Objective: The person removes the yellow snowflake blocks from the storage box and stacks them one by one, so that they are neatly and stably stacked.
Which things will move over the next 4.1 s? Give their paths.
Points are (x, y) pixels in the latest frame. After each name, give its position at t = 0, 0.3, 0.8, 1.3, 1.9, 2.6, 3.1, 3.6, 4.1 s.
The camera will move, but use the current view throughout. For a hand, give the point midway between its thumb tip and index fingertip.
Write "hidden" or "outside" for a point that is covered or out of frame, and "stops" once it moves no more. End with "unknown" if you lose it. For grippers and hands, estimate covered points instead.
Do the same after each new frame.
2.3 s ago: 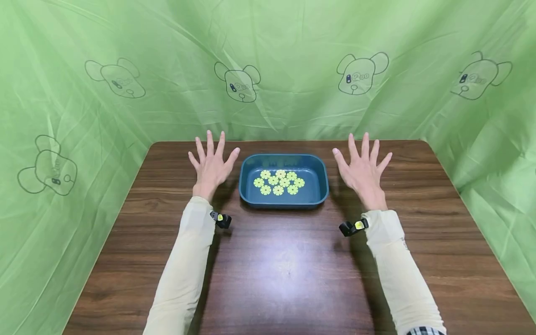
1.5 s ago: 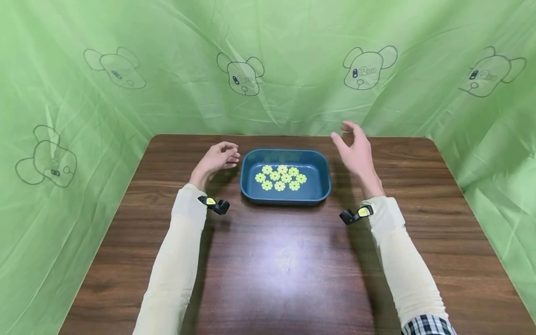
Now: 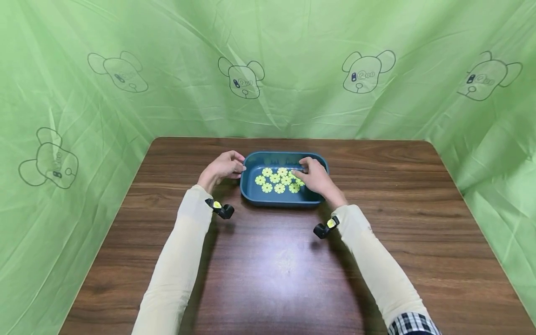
yellow snowflake block: (301, 182) (301, 182) (300, 180) (297, 175) (302, 163) (326, 156) (343, 162) (347, 172) (346, 176)
right hand: (295, 167) (297, 172) (303, 177) (298, 174) (305, 160) (332, 154) (349, 161) (353, 170) (353, 174)

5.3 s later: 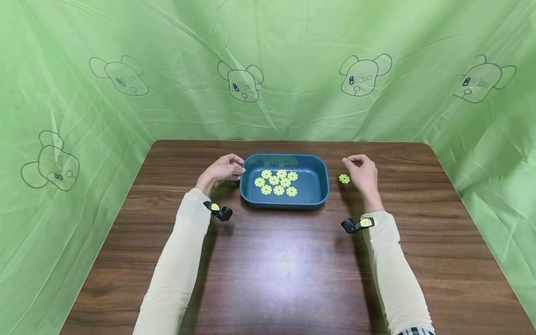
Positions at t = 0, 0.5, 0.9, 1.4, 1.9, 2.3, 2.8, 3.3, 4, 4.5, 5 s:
yellow snowflake block: (291, 192) (291, 192) (291, 192) (291, 192) (291, 192) (290, 191) (289, 186) (289, 178) (305, 160) (326, 156) (340, 166)
right hand: (347, 159) (328, 150) (309, 157) (293, 173) (290, 186) (292, 192) (291, 190) (292, 174) (308, 156) (331, 153) (345, 164)

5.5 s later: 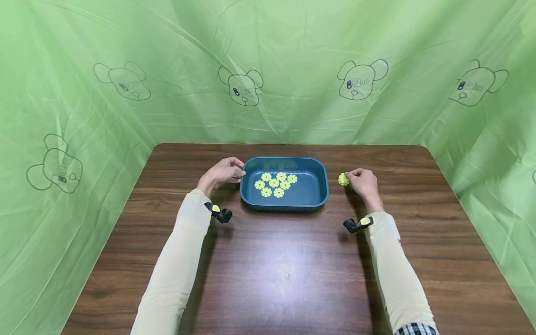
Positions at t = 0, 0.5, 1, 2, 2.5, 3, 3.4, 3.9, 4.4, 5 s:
right hand: (349, 175) (351, 177) (350, 178) (335, 154) (311, 156) (296, 161) (290, 167) (291, 174) stops

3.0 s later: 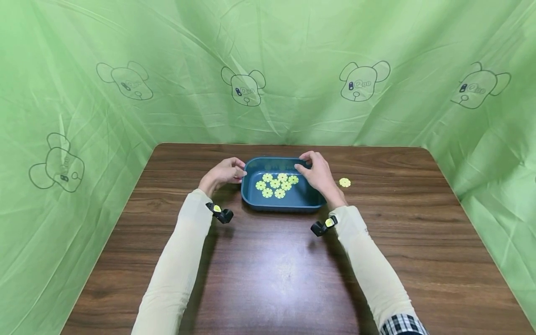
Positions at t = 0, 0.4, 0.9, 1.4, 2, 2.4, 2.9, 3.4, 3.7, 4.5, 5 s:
yellow snowflake block: (293, 180) (293, 180) (293, 180) (293, 179) (293, 179) (291, 172) (300, 160) (321, 155) (335, 158) (345, 179) (345, 181)
right hand: (298, 162) (292, 167) (292, 175) (293, 178) (295, 176) (294, 170) (303, 158) (327, 154) (340, 157) (351, 178) (352, 179)

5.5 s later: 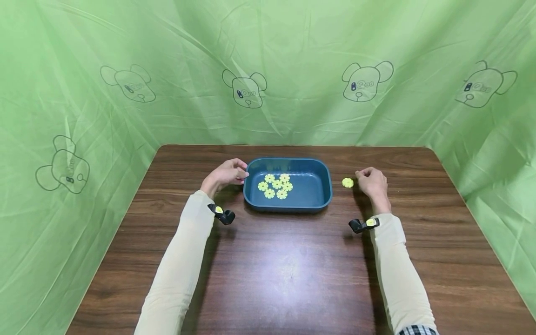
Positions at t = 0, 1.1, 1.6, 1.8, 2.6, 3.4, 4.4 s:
yellow snowflake block: (288, 186) (288, 186) (288, 186) (288, 186) (288, 186) (289, 187) (296, 170)
right hand: (360, 174) (323, 157) (301, 167) (296, 171) (288, 183) (290, 187) (300, 168)

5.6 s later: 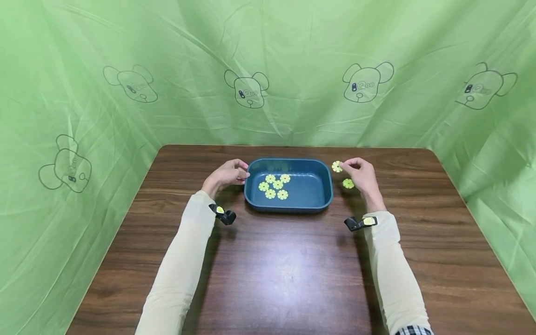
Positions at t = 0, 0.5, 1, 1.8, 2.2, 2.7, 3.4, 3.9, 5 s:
yellow snowflake block: (337, 167) (348, 176) (348, 183) stops
right hand: (343, 164) (354, 175) (355, 181) (359, 169) (351, 158) (328, 156) (294, 171) (283, 183) (283, 193)

